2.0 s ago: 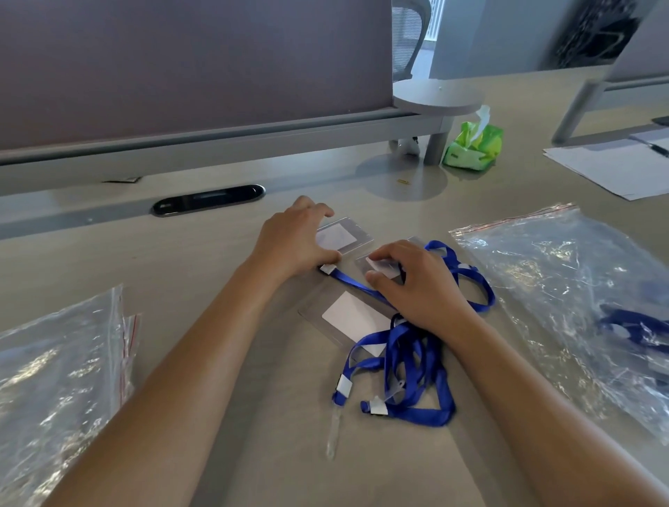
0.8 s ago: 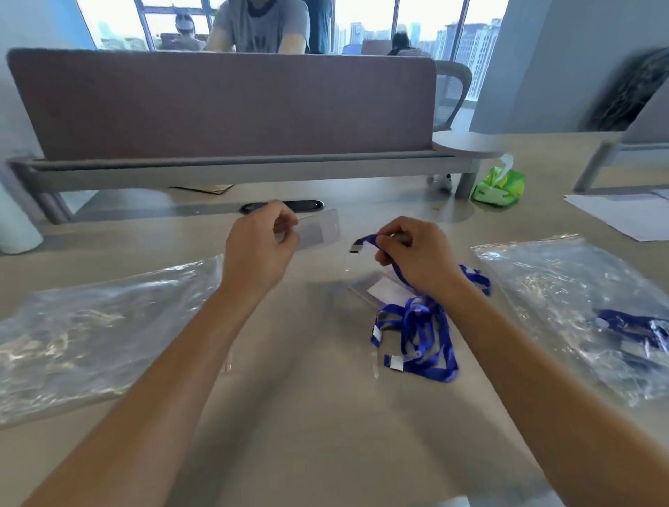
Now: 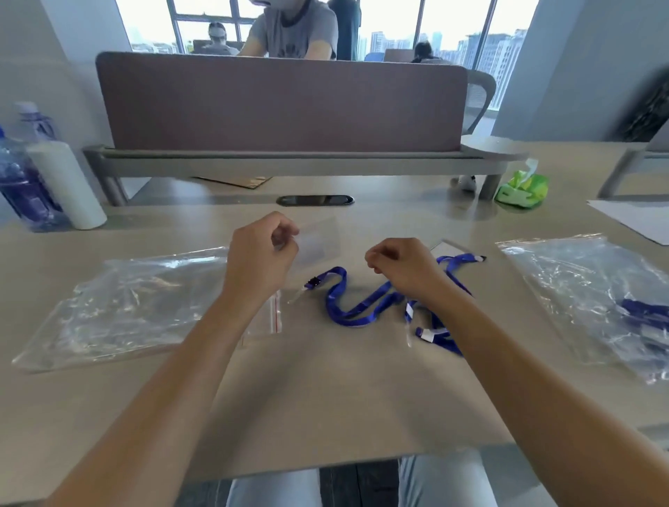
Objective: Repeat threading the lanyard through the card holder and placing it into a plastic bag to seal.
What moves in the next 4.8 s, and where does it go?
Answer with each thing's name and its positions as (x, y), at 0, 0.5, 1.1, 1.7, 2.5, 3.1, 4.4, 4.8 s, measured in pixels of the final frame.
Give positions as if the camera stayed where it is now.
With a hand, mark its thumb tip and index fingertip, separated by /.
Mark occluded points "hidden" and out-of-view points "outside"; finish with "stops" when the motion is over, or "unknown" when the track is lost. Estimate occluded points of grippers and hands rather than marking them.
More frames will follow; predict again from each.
clear card holder with white card: (311, 246) (252, 250) (332, 260) (343, 258) (347, 270) (340, 232) hidden (363, 248)
blue lanyard: (353, 305) (348, 317) (357, 303) (355, 304) (353, 311) (349, 302) (387, 225) (382, 226)
left hand: (288, 242)/(296, 234) (234, 242)/(243, 234) (317, 247)/(327, 240) (334, 245)/(340, 238) (349, 260)/(345, 250) (324, 229)/(322, 228) (357, 237)/(357, 240) (367, 233)/(373, 229)
right hand: (371, 254)/(365, 260) (300, 286)/(294, 281) (358, 214)/(350, 209) (356, 247)/(356, 235) (358, 250)/(351, 247) (375, 228)/(376, 220) (384, 222)/(383, 223) (392, 219)/(390, 232)

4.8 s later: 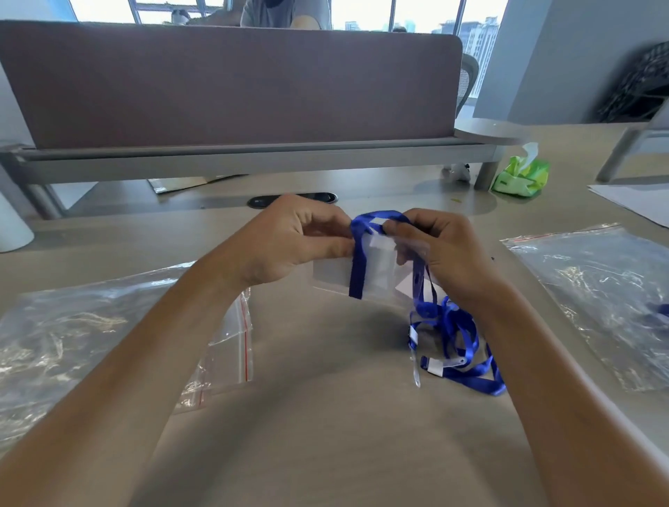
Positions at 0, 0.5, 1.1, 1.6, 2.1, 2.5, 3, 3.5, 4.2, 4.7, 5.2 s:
clear card holder with white card: (353, 263) (312, 202) (353, 255) (369, 270) (361, 276) (339, 281) (296, 285) (299, 296) (300, 292) (298, 307) (297, 301)
blue lanyard: (376, 235) (327, 222) (350, 244) (359, 263) (350, 269) (337, 278) (302, 293) (295, 299) (294, 294) (290, 305) (292, 302)
clear zip bag: (99, 350) (99, 350) (99, 350) (99, 350) (99, 350) (99, 350) (99, 350) (99, 340) (102, 340) (112, 343) (124, 348)
left hand: (358, 246)/(365, 239) (292, 191)/(301, 191) (343, 235)/(332, 248) (357, 255)/(355, 260) (348, 255)/(345, 249) (323, 260)/(324, 255) (261, 287)/(249, 260) (244, 284)/(213, 282) (222, 291)/(223, 302) (240, 306)/(249, 304) (259, 316)/(269, 315)
right hand: (388, 224)/(385, 240) (357, 252)/(349, 266) (373, 234)/(365, 229) (376, 240)/(370, 238) (359, 254)/(354, 248) (345, 261)/(344, 246) (311, 282)/(313, 268) (312, 274)/(317, 276) (316, 269)/(318, 273) (312, 279)/(312, 291) (308, 279)/(312, 286)

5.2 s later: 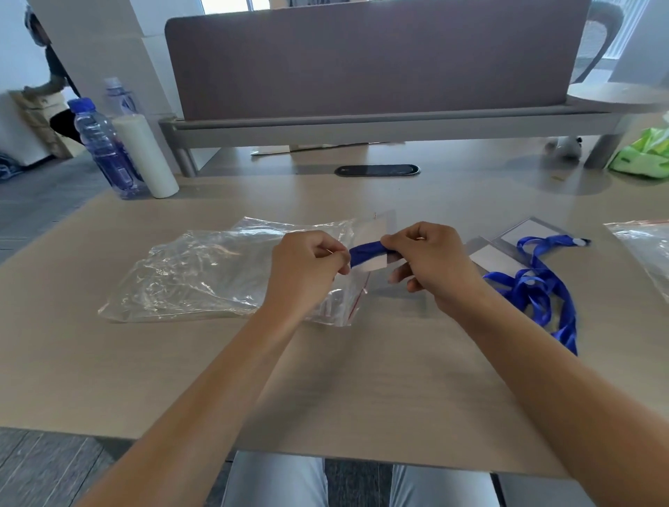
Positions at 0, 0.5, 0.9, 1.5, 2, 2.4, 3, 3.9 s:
clear card holder with white card: (372, 252) (344, 289) (332, 285) (361, 247) (490, 175) hidden (551, 282) (507, 269)
blue lanyard: (368, 252) (355, 266) (335, 269) (359, 241) (412, 184) hidden (485, 264) (446, 262)
clear zip bag: (238, 272) (247, 274) (257, 275) (358, 247) (438, 146) (460, 216) (496, 197) (489, 209)
left hand: (340, 258)/(348, 258) (353, 249)/(354, 252) (354, 227)/(360, 225) (364, 144)/(369, 152) outside outside (463, 16)/(471, 20) (466, 61)/(471, 74)
right hand: (385, 234)/(387, 241) (386, 247)/(381, 267) (356, 308)/(369, 313) (460, 224)/(457, 216) outside (483, 11)/(490, 6) (497, 40)/(500, 49) (515, 103)/(518, 110)

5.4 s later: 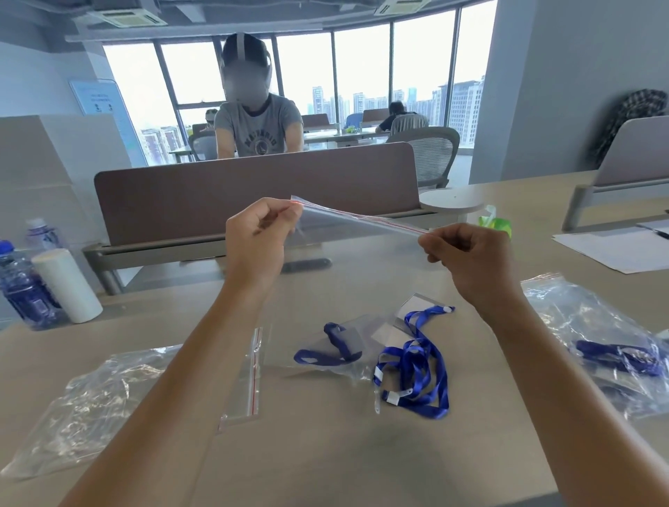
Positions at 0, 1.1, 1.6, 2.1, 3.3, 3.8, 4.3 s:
clear card holder with white card: (350, 345) (658, 362) (613, 378) (605, 371) stops
blue lanyard: (329, 350) (658, 374) (623, 382) (610, 372) stops
clear zip bag: (345, 295) outside (572, 323) (560, 333) stops
blue lanyard: (408, 368) (408, 368) (408, 368) (408, 368) (415, 373) (409, 356) (415, 349)
left hand: (297, 205)/(302, 210) (522, 189)/(532, 189) (489, 261)/(492, 262) (468, 275)/(465, 268) (380, 349)/(381, 324) (378, 329)/(369, 332) (366, 324)/(369, 324)
right hand: (423, 234)/(426, 240) outside (586, 247)/(583, 248) (535, 252)/(543, 250) (414, 348)/(412, 340) (408, 354)/(403, 333) (420, 341)/(411, 316)

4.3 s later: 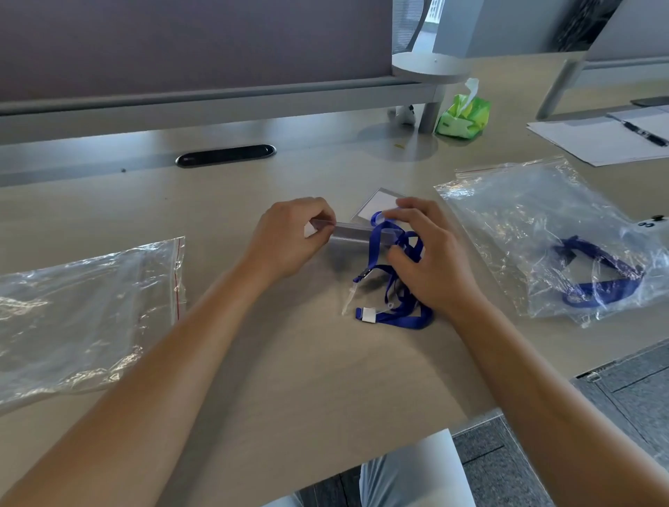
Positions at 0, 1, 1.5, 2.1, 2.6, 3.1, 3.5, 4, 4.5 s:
clear card holder with white card: (350, 233) (320, 196) (331, 178) (337, 173) (340, 181) (344, 181) (336, 163) (305, 113) (281, 160)
blue lanyard: (387, 256) (372, 233) (329, 233) (327, 233) (324, 235) (326, 237) (327, 240) (263, 232) (325, 246)
left hand: (327, 228)/(331, 227) (291, 180)/(298, 171) (294, 166)/(306, 154) (302, 160)/(306, 149) (328, 168)/(319, 156) (328, 172)/(323, 160) (314, 161)/(308, 160) (264, 104)/(260, 101) (251, 153)/(239, 146)
right hand: (394, 247)/(385, 217) (413, 150)/(407, 148) (352, 146)/(323, 140) (337, 156)/(332, 144) (332, 159)/(326, 144) (331, 158)/(326, 143) (370, 133)/(366, 126) (276, 199)/(256, 194) (308, 174)/(306, 189)

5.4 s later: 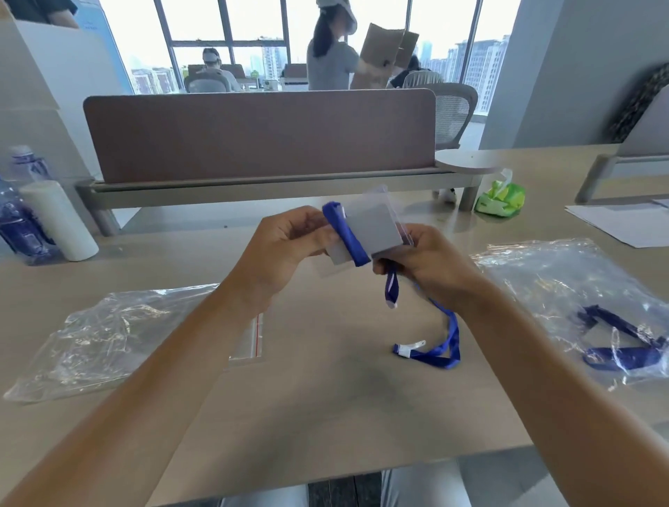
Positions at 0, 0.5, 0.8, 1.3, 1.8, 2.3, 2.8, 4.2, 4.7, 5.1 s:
clear card holder with white card: (361, 230) (343, 236) (354, 259) (359, 274) (362, 273) (336, 282) (288, 300) (288, 314) (287, 320) (266, 336)
blue lanyard: (353, 240) (341, 252) (348, 263) (354, 272) (352, 270) (331, 281) (285, 301) (285, 308) (289, 308) (278, 324)
clear zip bag: (136, 338) (136, 338) (136, 338) (136, 338) (136, 338) (136, 338) (136, 338) (145, 332) (167, 331) (171, 328)
left hand: (330, 230)/(338, 224) (321, 233)/(324, 233) (343, 251)/(336, 252) (345, 266)/(345, 266) (340, 261)/(343, 260) (323, 273)/(321, 270) (271, 292)/(260, 263) (246, 302)/(253, 304) (268, 311)/(274, 310) (274, 300)/(276, 301)
right hand: (375, 252)/(366, 250) (369, 273)/(361, 275) (369, 258)/(363, 243) (364, 249)/(381, 237) (366, 240)/(359, 241) (335, 274)/(331, 260) (289, 288)/(288, 283) (299, 293)/(298, 300) (293, 296)/(296, 303) (302, 306)/(298, 319)

